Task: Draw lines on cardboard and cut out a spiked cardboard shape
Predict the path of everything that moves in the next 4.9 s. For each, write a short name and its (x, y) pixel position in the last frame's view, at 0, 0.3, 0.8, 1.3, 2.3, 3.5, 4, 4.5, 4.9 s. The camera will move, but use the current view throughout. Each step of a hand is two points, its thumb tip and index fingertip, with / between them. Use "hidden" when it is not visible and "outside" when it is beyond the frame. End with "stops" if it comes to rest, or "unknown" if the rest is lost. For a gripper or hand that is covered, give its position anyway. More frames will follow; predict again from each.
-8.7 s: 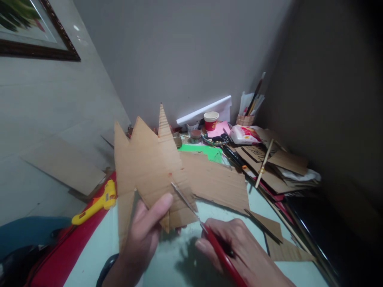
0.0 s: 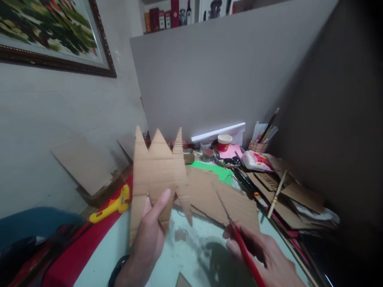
spiked cardboard shape: (159, 177) (168, 180) (148, 181) (107, 205) (94, 214) hidden (187, 247) (185, 269) (187, 268)
red-handled scissors: (235, 230) (229, 221) (233, 220) (233, 197) (239, 210) stops
left hand: (168, 188)/(156, 176) (169, 189)/(161, 180) (147, 195)/(144, 188) (113, 242)/(107, 218) (96, 251)/(93, 224) unknown
right hand: (224, 237)/(229, 245) (228, 226)/(230, 231) (235, 224)/(236, 228) (230, 205)/(235, 201) outside/(168, 260) (190, 261)/(189, 249) (204, 227)/(202, 226) (186, 238)/(189, 236) (190, 238)/(190, 229)

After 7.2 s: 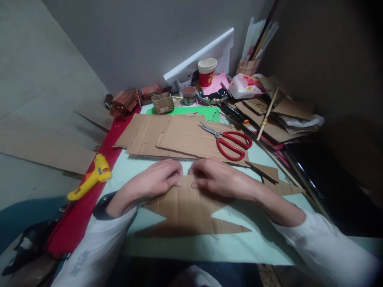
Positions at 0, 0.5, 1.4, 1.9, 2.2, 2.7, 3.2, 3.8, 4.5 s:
spiked cardboard shape: (187, 208) (188, 210) (187, 214) (188, 212) (191, 210) (191, 211) (191, 211) (186, 207) (184, 195)
left hand: (180, 180)/(178, 180) (180, 183)/(180, 185) (163, 198)/(180, 199) (173, 192)/(181, 200) (180, 228)/(179, 215) (181, 231)/(178, 222) (182, 232)/(182, 214) (175, 235)/(183, 223) (168, 209)/(179, 210)
right hand: (194, 184)/(194, 179) (197, 183)/(193, 184) (198, 190)/(195, 194) (208, 231)/(203, 229) (210, 232)/(198, 227) (208, 233)/(202, 229) (203, 231)/(200, 228) (197, 232)/(196, 237) (191, 210)/(192, 214)

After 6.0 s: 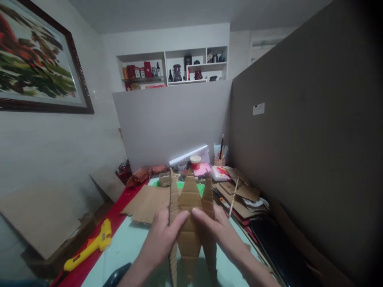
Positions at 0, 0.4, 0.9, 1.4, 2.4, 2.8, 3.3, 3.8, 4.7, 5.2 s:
spiked cardboard shape: (190, 225) (190, 226) (186, 236) (187, 243) (190, 229) (187, 228) (196, 218) (191, 217) (186, 220) (182, 226)
left hand: (186, 207)/(188, 210) (185, 214)/(190, 217) (182, 213)/(184, 213) (179, 221)/(184, 228) (185, 217)/(186, 217) (183, 217)/(184, 222) (190, 218)/(190, 219) (186, 219)/(186, 224) (178, 210)/(176, 206) (171, 210)/(169, 204)
right hand: (193, 208)/(185, 204) (193, 212)/(189, 218) (187, 218)/(184, 218) (193, 227)/(190, 234) (194, 212)/(190, 211) (190, 215)/(186, 217) (194, 209)/(192, 205) (191, 213)/(188, 214) (201, 212)/(195, 207) (198, 220)/(187, 211)

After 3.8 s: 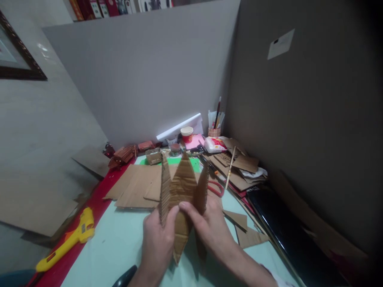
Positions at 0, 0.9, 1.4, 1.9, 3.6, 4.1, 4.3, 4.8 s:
spiked cardboard shape: (183, 201) (177, 207) (171, 218) (175, 227) (151, 250) (155, 240) (154, 238) (151, 230)
left hand: (178, 203)/(179, 206) (167, 197)/(164, 190) (155, 201)/(155, 190) (159, 212)/(167, 198) (103, 213)/(122, 212) (63, 249)/(118, 208) (65, 258)/(117, 208) (110, 237)/(124, 210)
right hand: (183, 197)/(179, 198) (195, 197)/(187, 191) (192, 207)/(177, 198) (195, 213)/(183, 195) outside/(150, 216) outside/(154, 207) outside/(153, 202) outside/(160, 206)

